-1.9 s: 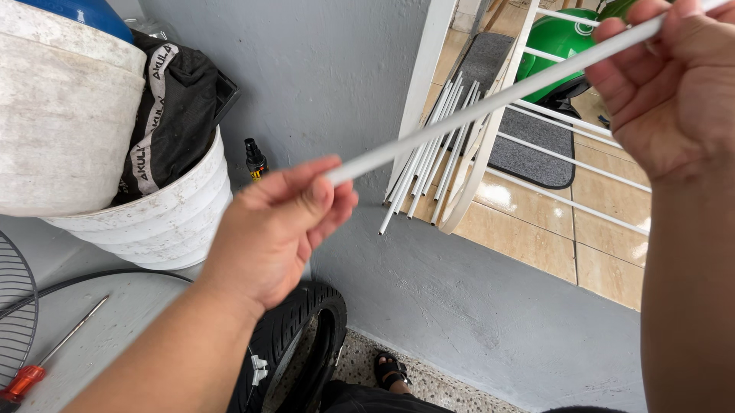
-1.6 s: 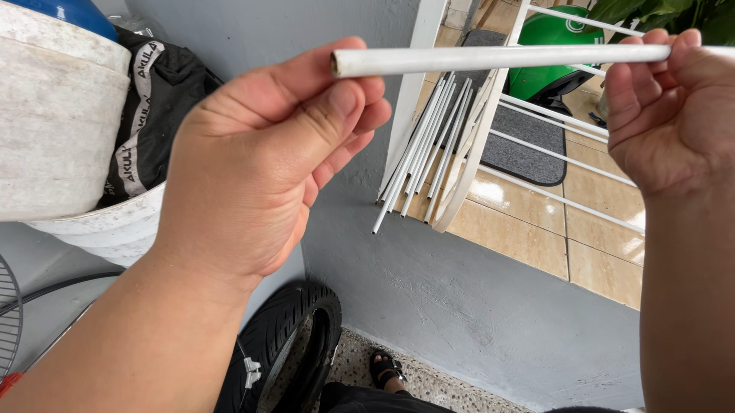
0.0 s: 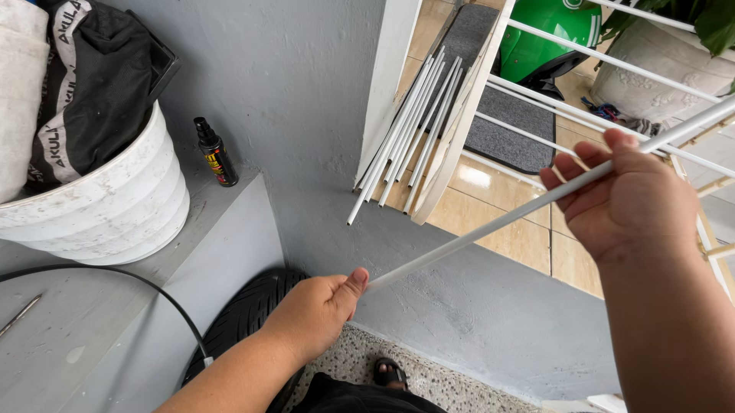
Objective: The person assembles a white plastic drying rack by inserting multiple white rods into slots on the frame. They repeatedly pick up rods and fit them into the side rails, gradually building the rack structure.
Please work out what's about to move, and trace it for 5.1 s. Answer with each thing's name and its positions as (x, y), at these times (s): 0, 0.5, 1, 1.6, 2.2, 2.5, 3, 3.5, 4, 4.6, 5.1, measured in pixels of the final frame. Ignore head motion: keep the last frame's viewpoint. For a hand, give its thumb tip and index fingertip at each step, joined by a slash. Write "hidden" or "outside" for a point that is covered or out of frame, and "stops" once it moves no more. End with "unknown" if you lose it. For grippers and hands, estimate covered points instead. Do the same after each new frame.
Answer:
white rod: (586, 179) (686, 123) (687, 106) (668, 132) (682, 145) (717, 145) (691, 145) (689, 140) (692, 138) (684, 146) (696, 140)
white plastic drying rack frame: (586, 120) (586, 120) (711, 104) (723, 91) (730, 88) outside outside (730, 61) (716, 61) stops
left hand: (367, 272)/(351, 322) (419, 269)/(381, 237) (416, 235)/(400, 232) (461, 162)/(450, 161) (523, 117)/(502, 122) (540, 102)/(515, 95) (535, 106)/(501, 97) (521, 119)/(511, 99) (530, 110)/(523, 102) (533, 109)/(527, 111) (542, 107)/(533, 110)
right hand: (629, 146)/(611, 142) outside/(702, 64) (683, 101)/(660, 81) (664, 143)/(659, 118) (657, 139)/(650, 120) (646, 134)/(635, 95) (613, 136)/(581, 103) (611, 131)/(581, 104) (592, 132)/(568, 102) (578, 123)/(542, 113) (575, 112)/(545, 104)

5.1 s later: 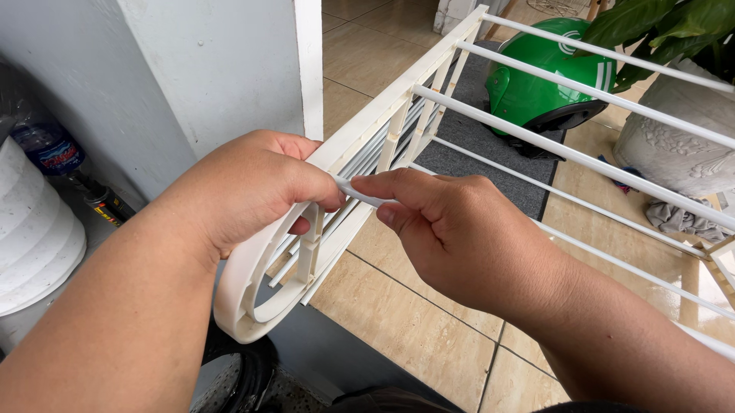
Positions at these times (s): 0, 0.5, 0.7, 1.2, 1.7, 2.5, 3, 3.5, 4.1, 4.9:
white rod: (546, 268) (540, 270) (538, 269) (533, 273) (529, 273) (521, 260) (520, 256) (521, 267) (528, 272) (531, 270)
left hand: (343, 201)/(355, 198) (330, 200)/(350, 197) (328, 205)/(354, 196) (331, 199)/(354, 193) (324, 206)/(353, 190) (321, 208)/(351, 196) (323, 210)/(347, 201) (327, 211)/(345, 205) (319, 217)/(348, 203) (324, 223)/(354, 207)
right hand: (384, 211)/(360, 193) (381, 215)/(361, 198) (378, 207)/(364, 196) (362, 197)/(349, 189) (376, 201)/(356, 189) (361, 195)/(362, 200) (344, 196)/(358, 206) (339, 189)/(362, 220) (348, 204)/(360, 219) (354, 211)/(360, 223)

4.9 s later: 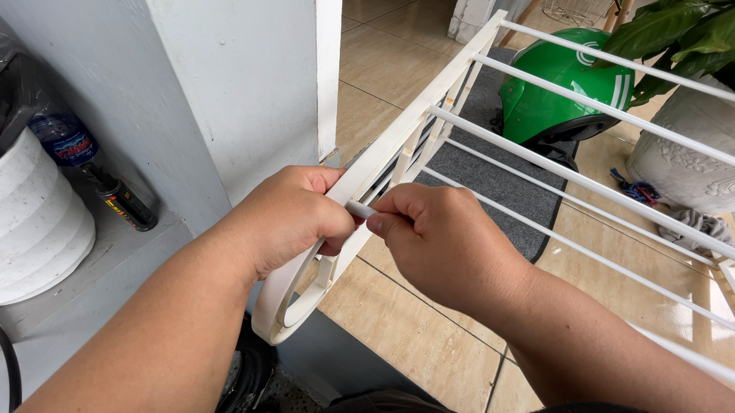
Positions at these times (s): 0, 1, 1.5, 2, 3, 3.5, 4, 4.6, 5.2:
white rod: (549, 294) (553, 306) (548, 319) (544, 321) outside outside (467, 105) (242, 266) (337, 198)
white plastic drying rack frame: (537, 186) (537, 190) (538, 194) (538, 198) (538, 236) (544, 235) (544, 235) (524, 232) (518, 246)
left hand: (342, 235)/(372, 219) (348, 229)/(363, 223) (343, 237)/(368, 224) (352, 233)/(371, 222) (356, 258)/(344, 249) (451, 313)/(430, 237) (285, 265)/(321, 271) (223, 288)/(258, 243) (296, 260)/(312, 235)
right hand: (372, 223)/(376, 235) (364, 215)/(373, 237) (358, 223)/(371, 234) (364, 218)/(365, 244) outside outside outside (327, 288)/(379, 228) (315, 316)/(384, 249)

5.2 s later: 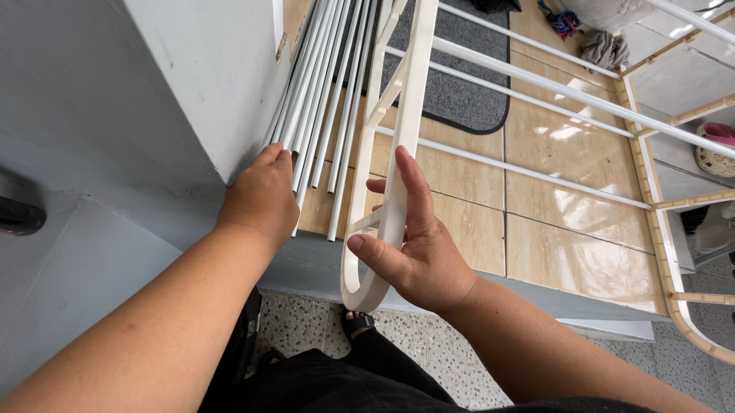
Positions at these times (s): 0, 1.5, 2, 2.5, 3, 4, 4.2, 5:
white plastic drying rack frame: (540, 109) (584, 154) stops
white rod: hidden (378, 91) (359, 124) (347, 115) (339, 165) (604, 136) (711, 192) outside
left hand: (274, 188)/(279, 153) (367, 197)/(345, 198) (361, 236)/(335, 228) (299, 170)/(310, 137) (352, 209)/(376, 178) (332, 316)/(348, 303) (334, 312)/(332, 318) (497, 268)/(457, 296)
right hand: (355, 244)/(405, 147) (425, 233)/(442, 175) (372, 132)/(343, 160) (309, 276)/(299, 238) (330, 313)/(326, 294) outside/(691, 14) outside outside

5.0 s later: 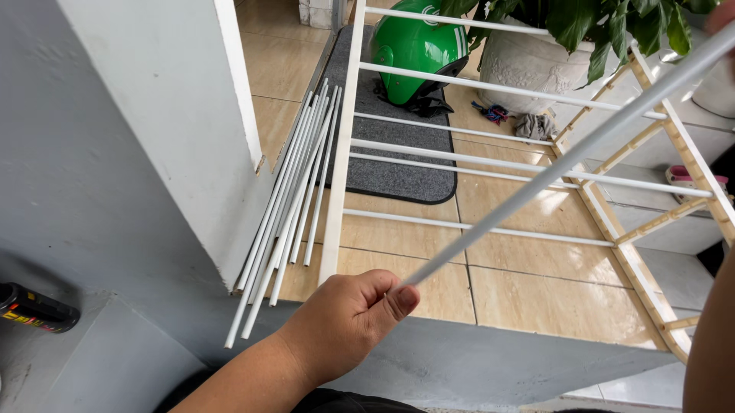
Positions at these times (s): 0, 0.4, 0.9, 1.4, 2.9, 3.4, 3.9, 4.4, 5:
white plastic drying rack frame: (494, 166) (494, 166) (463, 151) (468, 128) (468, 100) (470, 105) (464, 118) (457, 120) (469, 123)
white rod: (609, 131) (674, 82) (474, 161) (503, 183) (517, 154) (538, 141) (535, 165) (528, 183) (542, 182)
left hand: (415, 289)/(401, 323) (368, 236)/(351, 217) (363, 317)/(328, 282) (350, 243)/(337, 251) (370, 149)/(369, 155) (360, 162)/(357, 160) (364, 177)/(358, 169) (321, 146)/(350, 170) (331, 140)/(360, 167)
right hand: (715, 25)/(681, 22) (642, 10)/(618, 18) (482, 172)/(463, 171) (480, 185)/(453, 172) (481, 159)/(453, 145) (487, 147)/(458, 126) (432, 172)/(403, 143) (417, 172)/(397, 151) (407, 168)/(382, 153)

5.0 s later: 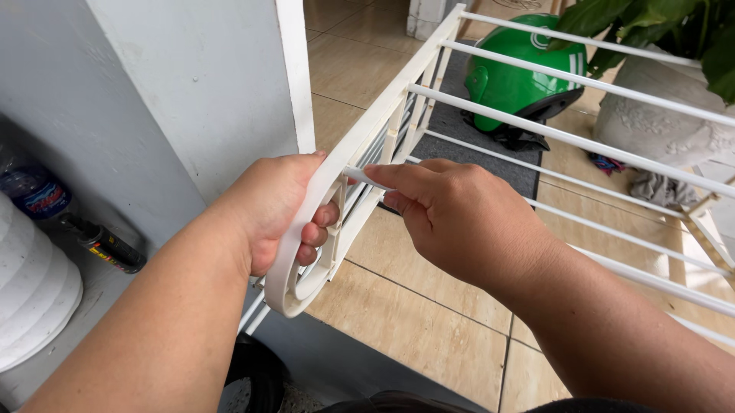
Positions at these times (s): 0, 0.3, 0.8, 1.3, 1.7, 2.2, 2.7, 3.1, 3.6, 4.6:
white rod: (546, 252) (540, 235) (537, 238) (539, 252) (542, 253) (540, 254) (540, 261) (538, 253) (541, 248) (544, 257)
left hand: (328, 152)/(352, 185) (325, 155)/(352, 193) (322, 158)/(352, 189) (327, 165)/(348, 193) (327, 162)/(349, 195) (329, 158)/(351, 195) (331, 160)/(351, 201) (330, 156)/(348, 198) (327, 159)/(349, 200) (327, 158)/(346, 204)
right hand: (391, 197)/(371, 176) (388, 199)/(367, 176) (377, 197)/(369, 178) (372, 193)/(378, 193) (372, 194)/(380, 197) (364, 195)/(374, 194) (368, 196)/(374, 199) (379, 201)/(362, 177) (367, 192)/(355, 178) (373, 195)/(369, 188)

